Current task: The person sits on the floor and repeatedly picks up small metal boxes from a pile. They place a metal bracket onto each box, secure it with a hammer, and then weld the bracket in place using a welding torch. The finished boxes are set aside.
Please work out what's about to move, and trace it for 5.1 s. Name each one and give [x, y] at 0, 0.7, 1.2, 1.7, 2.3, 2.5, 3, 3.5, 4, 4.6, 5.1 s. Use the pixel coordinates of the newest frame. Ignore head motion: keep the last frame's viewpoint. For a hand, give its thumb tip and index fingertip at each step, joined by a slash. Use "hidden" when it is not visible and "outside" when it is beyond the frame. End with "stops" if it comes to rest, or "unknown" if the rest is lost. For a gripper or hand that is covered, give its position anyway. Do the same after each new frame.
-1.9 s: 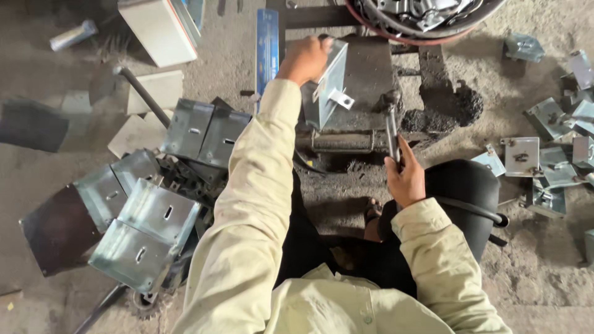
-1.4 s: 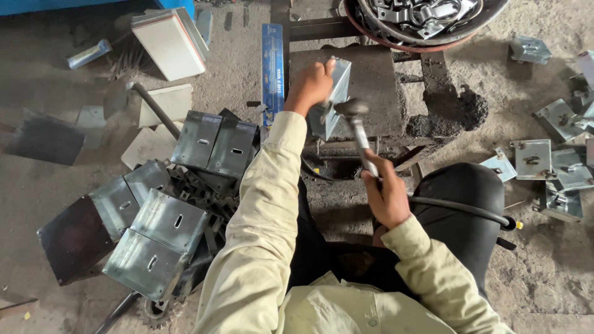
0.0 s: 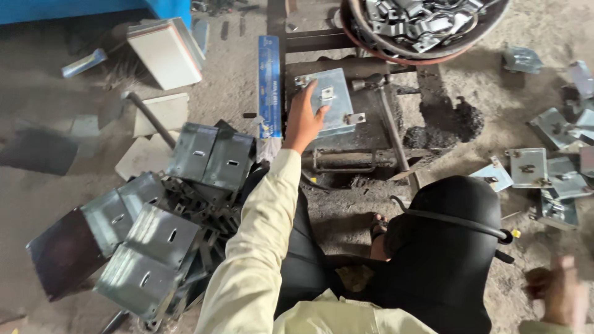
galvanized metal box with tabs: [327, 102] [326, 108] [338, 109] stops
metal bracket with ring: [328, 94] [330, 100] [330, 90] [342, 87] [346, 94] [344, 94] [336, 98] [343, 97] stops
black welding electrode holder: hidden [565, 168] [470, 142] [491, 151] [480, 148] [479, 147] [438, 152] [398, 158] [376, 163] stops
left hand: [326, 106]/[316, 83] [325, 104]/[332, 93] [324, 104]/[321, 101] [323, 102]/[319, 96] [332, 106]/[329, 103] [330, 107]/[328, 102] [331, 107]/[330, 102] [330, 107]/[329, 104] stops
right hand: [534, 265]/[523, 271] outside/[587, 166] [428, 156]/[485, 141] [448, 155]/[508, 149] [440, 159]/[495, 142] [438, 159]/[492, 142] [446, 156]/[498, 139] [374, 174]/[414, 149] [357, 175]/[396, 148] stops

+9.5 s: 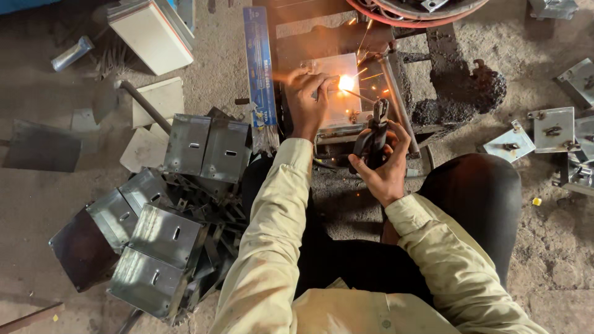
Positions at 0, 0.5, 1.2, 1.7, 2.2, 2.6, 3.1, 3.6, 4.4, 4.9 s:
galvanized metal box with tabs: [334, 91] [334, 91] [334, 91] [334, 91] [334, 91] [340, 86] [351, 113] [363, 127] [358, 131] [341, 123]
metal bracket with ring: [335, 85] [332, 87] [329, 89] [331, 89] [342, 80] [340, 72] [346, 92] [368, 115] [362, 119] [336, 132]
black welding electrode holder: [373, 138] [372, 137] [396, 133] [412, 129] [552, 184] [528, 213] [541, 229] stops
left hand: [327, 78]/[333, 77] [320, 85]/[321, 79] [325, 81]/[325, 77] [328, 80]/[324, 73] [360, 125]/[315, 106] [367, 112]/[307, 99] [302, 142]/[355, 130] [318, 147]/[370, 144] [324, 150]/[375, 155] [301, 151]/[360, 148]
right hand: [352, 157]/[392, 122] [351, 156]/[388, 121] [371, 148]/[419, 119] [394, 141]/[438, 112] [587, 202]/[562, 188] [544, 201]/[548, 198] [397, 176]/[403, 163] [389, 92]/[395, 68] [374, 92]/[385, 79] [390, 208]/[402, 190]

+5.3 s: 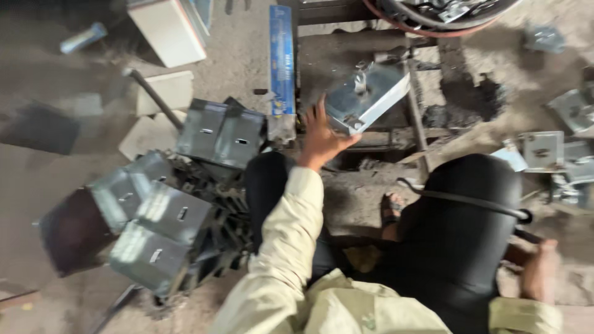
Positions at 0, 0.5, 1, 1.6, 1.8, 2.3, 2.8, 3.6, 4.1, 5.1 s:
galvanized metal box with tabs: [368, 96] [353, 92] [359, 90] stops
black welding electrode holder: [529, 237] [562, 183] [429, 107] [414, 108] [411, 121] [408, 116] [408, 117] [408, 118] [412, 113] [444, 114]
left hand: [354, 136]/[327, 95] [325, 120]/[316, 95] [333, 130]/[328, 123] [364, 205]/[358, 193] [362, 206]/[357, 193] [357, 207]/[356, 194] [355, 210]/[356, 193] [355, 209]/[356, 193] [361, 206]/[361, 191] [376, 206]/[371, 193]
right hand: [545, 234]/[548, 222] outside/[569, 174] [408, 120]/[443, 98] [383, 127]/[423, 102] [384, 139]/[417, 112] [376, 137]/[407, 108] [379, 140]/[408, 110] [383, 138]/[408, 113] [389, 135]/[412, 107] [428, 136]/[460, 107]

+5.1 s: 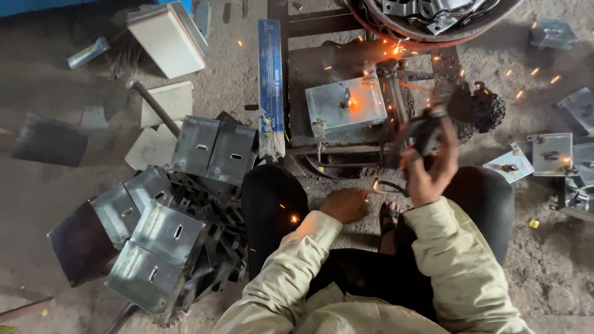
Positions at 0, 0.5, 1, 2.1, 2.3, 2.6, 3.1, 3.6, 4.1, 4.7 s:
black welding electrode holder: [422, 135] [328, 160] hidden [330, 146] [323, 160] [330, 149] [333, 143] [336, 144] [337, 150] [578, 177]
left hand: [366, 214]/[361, 200] [368, 203]/[363, 189] [373, 196]/[376, 185] [372, 190]/[372, 178] [371, 190]/[371, 177] [371, 195]/[369, 188] [369, 196]/[367, 189] [368, 194]/[368, 187] [369, 192]/[368, 182] [359, 187]/[358, 167]
right hand: [411, 151]/[442, 123] [339, 178]/[321, 160] [341, 179]/[329, 160] [340, 173]/[324, 151] [335, 176]/[316, 159] [342, 173]/[326, 151] [343, 171]/[328, 148] [344, 171]/[329, 148] [340, 172]/[325, 152] outside

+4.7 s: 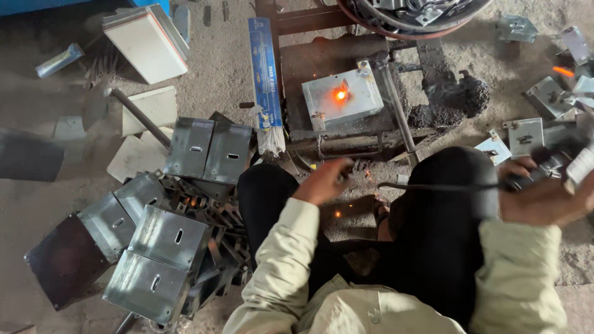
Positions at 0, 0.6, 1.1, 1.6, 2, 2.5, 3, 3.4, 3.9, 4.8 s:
galvanized metal box with tabs: [342, 97] [320, 99] [365, 80] hidden hidden hidden hidden hidden hidden hidden
metal bracket with ring: [342, 91] [319, 92] hidden hidden hidden hidden hidden hidden hidden hidden
black welding electrode holder: [548, 162] [494, 221] stops
galvanized metal box with tabs: [169, 237] [169, 237] [169, 237] [169, 237] [165, 247] [156, 240] [219, 148] [363, 103] [348, 105] [350, 94]
left hand: [352, 183]/[350, 164] [304, 132]/[279, 79] [331, 111]/[331, 104] [390, 206]/[393, 180] [216, 239]/[185, 236] [161, 241]/[158, 239] [191, 193]/[191, 178] [336, 128]/[342, 130] [386, 155]/[368, 121] [302, 104]/[312, 101]
right hand: [577, 167]/[562, 152] [542, 188]/[539, 185] [370, 196]/[369, 192] [374, 209]/[372, 198] [361, 219]/[360, 203] [357, 215]/[352, 200] [362, 216]/[361, 198] [365, 209]/[364, 192] [359, 215]/[356, 199] [367, 209]/[367, 193]

